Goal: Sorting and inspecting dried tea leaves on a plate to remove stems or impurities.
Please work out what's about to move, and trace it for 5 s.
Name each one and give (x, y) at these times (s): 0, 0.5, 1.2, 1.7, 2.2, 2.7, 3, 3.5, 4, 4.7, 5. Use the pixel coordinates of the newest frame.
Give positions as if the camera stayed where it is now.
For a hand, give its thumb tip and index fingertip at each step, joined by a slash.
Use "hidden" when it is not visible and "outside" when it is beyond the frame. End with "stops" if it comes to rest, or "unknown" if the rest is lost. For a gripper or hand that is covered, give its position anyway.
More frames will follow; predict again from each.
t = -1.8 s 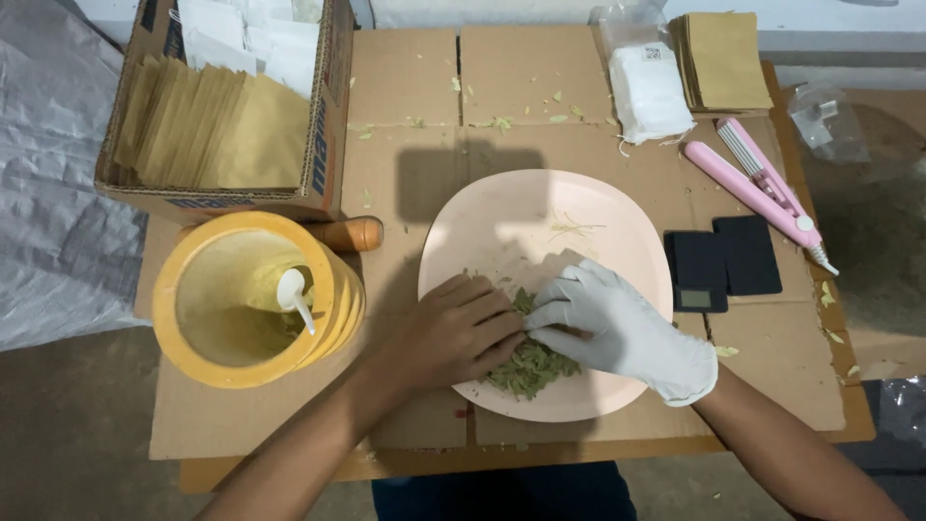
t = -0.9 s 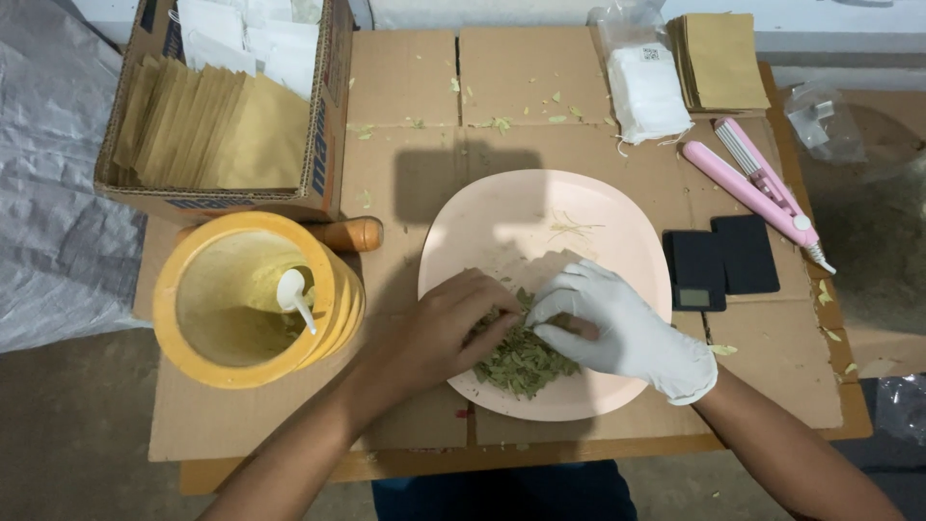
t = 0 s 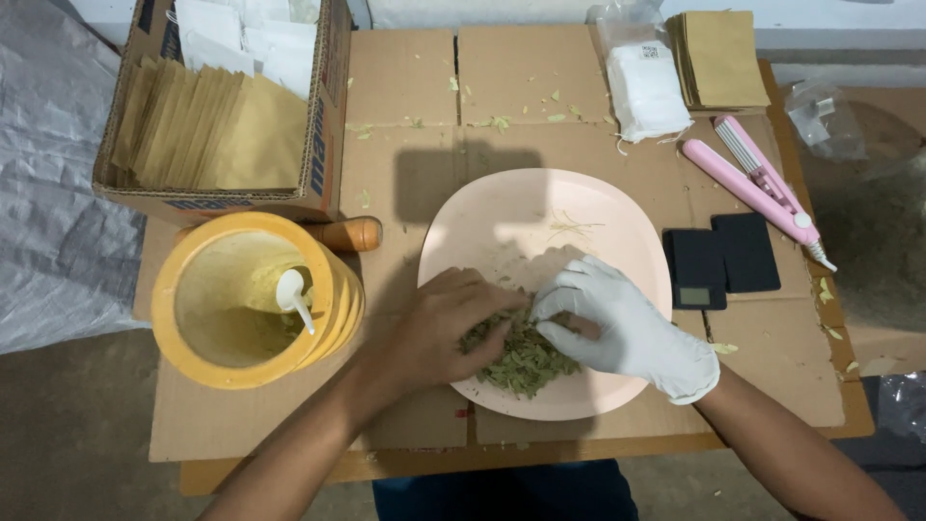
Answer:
left hand: (510, 324)/(527, 307) (524, 331)/(525, 325) (514, 329)/(527, 315) (518, 329)/(525, 316) (516, 326)/(522, 312) (509, 312)/(520, 303) (493, 303)/(513, 269) (488, 293)/(507, 268) (493, 305)/(497, 300) (484, 293)/(484, 295) (489, 290)/(489, 290)
right hand: (536, 322)/(538, 318) (530, 325)/(534, 320) (524, 340)/(526, 312) (523, 331)/(526, 317) (529, 321)/(529, 311) (579, 226)/(585, 225) (585, 220)/(588, 217) (581, 225)/(579, 220) (585, 224)/(587, 217) (542, 297)/(544, 290) (549, 298)/(568, 285)

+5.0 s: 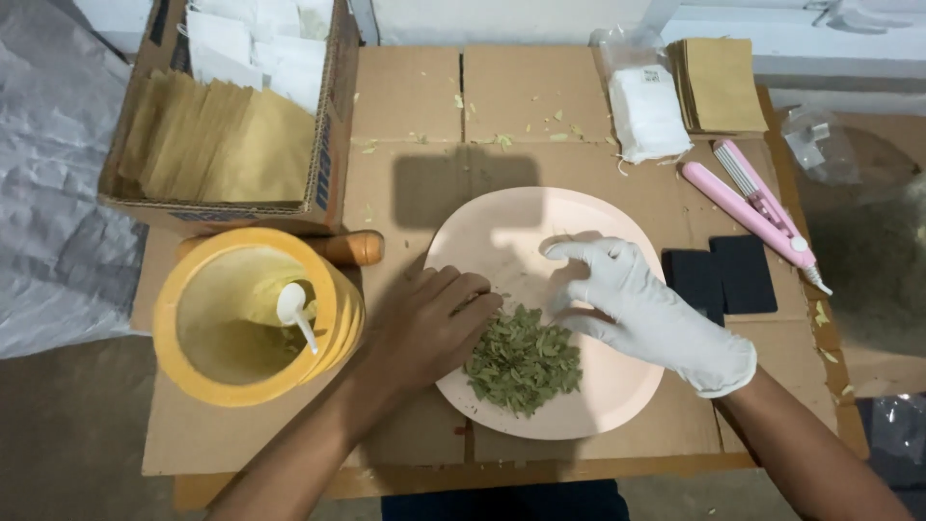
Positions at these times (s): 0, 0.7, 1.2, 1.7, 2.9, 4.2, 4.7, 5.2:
left hand: (491, 308)/(491, 308) (490, 312)/(494, 311) (519, 344)/(531, 340) (524, 342)/(527, 343) (515, 330)/(517, 322) (477, 306)/(484, 311) (464, 331)/(472, 322) (473, 329)/(471, 331)
right hand: (551, 317)/(569, 305) (552, 314)/(566, 305) (540, 340)/(550, 325) (533, 343)/(526, 323) (574, 257)/(581, 251) (559, 268)/(563, 265) (542, 302)/(542, 296) (511, 310)/(506, 298)

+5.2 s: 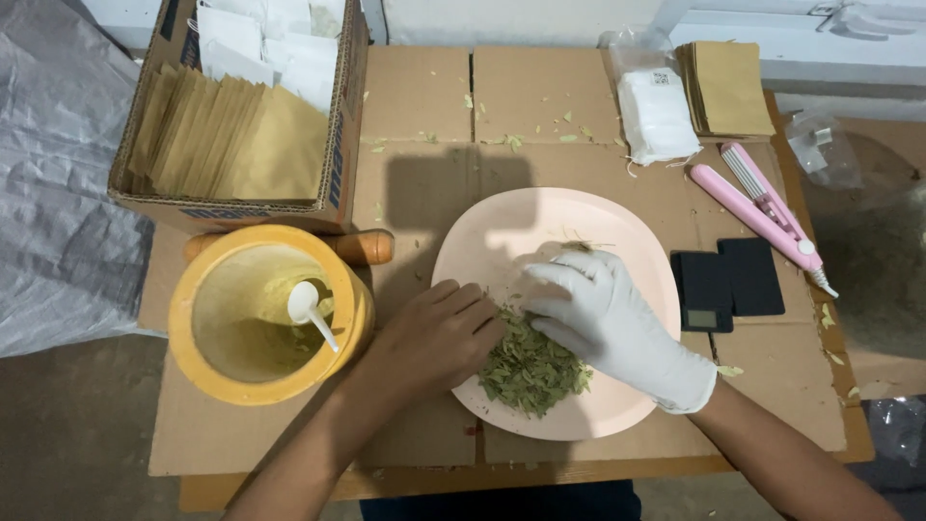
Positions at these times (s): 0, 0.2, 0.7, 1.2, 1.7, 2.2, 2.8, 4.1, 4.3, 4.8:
left hand: (487, 330)/(484, 331) (491, 327)/(483, 331) (498, 322)/(496, 327) (509, 322)/(493, 329) (519, 333)/(503, 338) (511, 333)/(514, 317) (523, 335)/(515, 330) (518, 333)/(517, 314) (535, 362)/(525, 332) (533, 362)/(521, 339)
right hand: (524, 311)/(520, 298) (526, 316)/(516, 284) (531, 332)/(535, 325) (549, 345)/(541, 318) (530, 338)/(533, 330) (538, 329)/(544, 322) (542, 334)/(543, 326) (605, 252)/(606, 240) (583, 256)/(583, 246) (526, 351)/(510, 301)

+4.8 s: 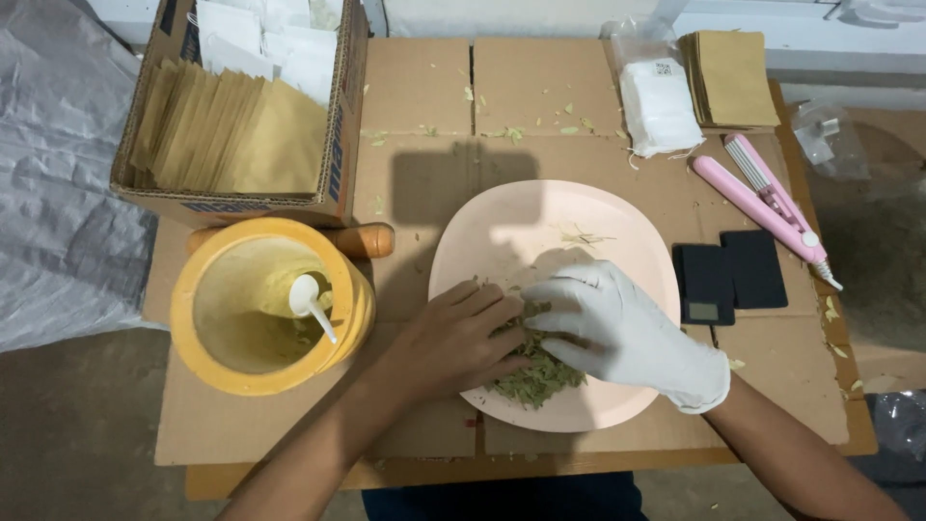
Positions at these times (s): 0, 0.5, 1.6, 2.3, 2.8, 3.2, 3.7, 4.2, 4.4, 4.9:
pale pink plate: (554, 305) (554, 305) (554, 305) (554, 305) (554, 305) (554, 305) (554, 305) (554, 305) (553, 306) (552, 287)
pile of dried green tea leaves: (532, 357) (532, 357) (533, 357) (532, 357) (533, 358) (533, 356) (533, 356) (537, 354) (529, 343) (528, 329)
left hand: (532, 354)/(519, 331) (527, 345)/(518, 332) (531, 342)/(523, 333) (525, 336)/(519, 330) (525, 337)/(520, 330) (522, 329)/(514, 313) (518, 327)/(509, 318) (533, 394)/(533, 344) (537, 470)/(576, 383) (546, 414)/(563, 338)
right hand: (524, 343)/(507, 293) (521, 345)/(524, 335) (529, 340)/(532, 332) (540, 336)/(532, 320) (538, 333)/(534, 325) (580, 256)/(589, 256) (594, 247)/(601, 240) (578, 262)/(576, 246) (572, 269)/(563, 253) (571, 274)/(578, 275)

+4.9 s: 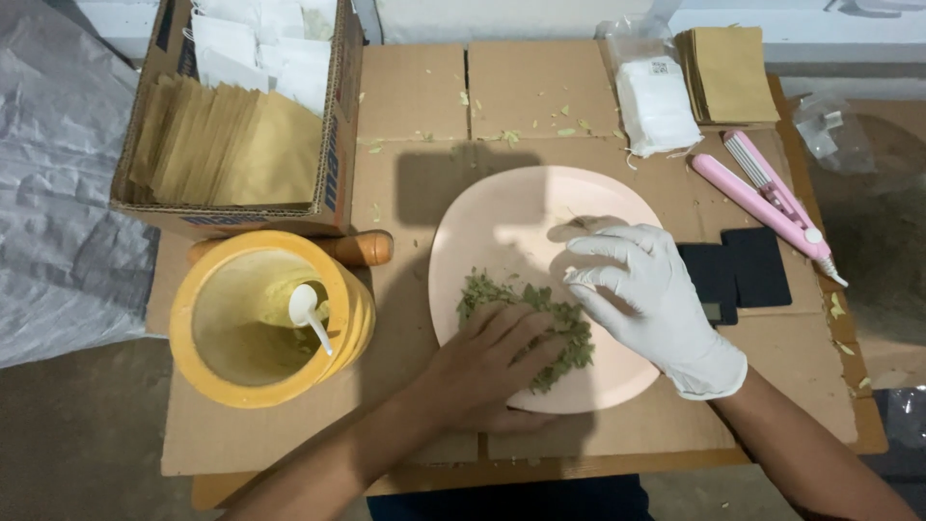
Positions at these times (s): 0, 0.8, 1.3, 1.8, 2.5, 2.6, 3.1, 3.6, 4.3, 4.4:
pale pink plate: (551, 289) (534, 247) stops
pile of dried green tea leaves: (528, 333) (508, 292) (511, 292) (509, 290) (505, 289) (506, 288) (506, 290) (509, 285) (508, 289) (514, 292)
left hand: (548, 418)/(563, 342) (552, 378)/(537, 293) (491, 307)/(515, 303) (486, 294)/(511, 297) (540, 345)/(533, 324) (544, 346)/(532, 325) (515, 308)/(518, 304) (530, 320)/(528, 321) (521, 311)/(522, 307) (521, 308)/(522, 289)
right hand: (569, 277)/(575, 278) (559, 305)/(558, 299) (514, 324)/(511, 292) (529, 314)/(523, 309) (546, 317)/(537, 315) (547, 315)/(538, 316) (556, 306)/(549, 303) (538, 324)/(533, 301) (544, 310)/(540, 301) (555, 269)/(556, 271)

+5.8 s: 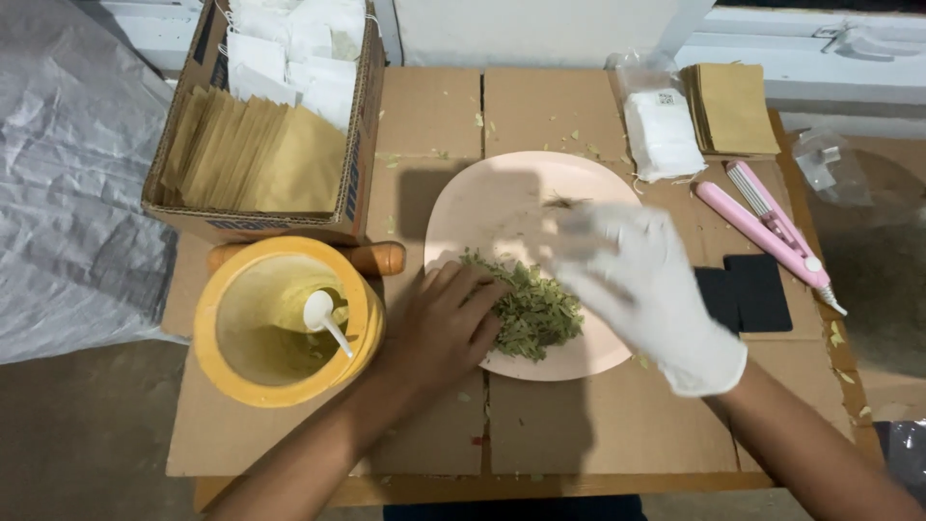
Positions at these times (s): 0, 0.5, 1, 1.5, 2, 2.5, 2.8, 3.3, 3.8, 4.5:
left hand: (491, 303)/(507, 291) (509, 310)/(519, 300) (518, 317)/(523, 310) (540, 331)/(543, 325) (542, 338)/(541, 324) (531, 329)/(530, 331) (526, 324)/(523, 328) (524, 320)/(519, 328) (523, 326)/(515, 337) (529, 323)/(524, 330)
right hand: (556, 265)/(555, 245) (550, 336)/(553, 304) (543, 329)/(549, 321) (546, 326)/(550, 321) (547, 324)/(545, 316) (549, 320)/(550, 313) (563, 319)/(565, 314) (561, 342)/(564, 334) (560, 327)/(541, 319) (552, 323)/(540, 312)

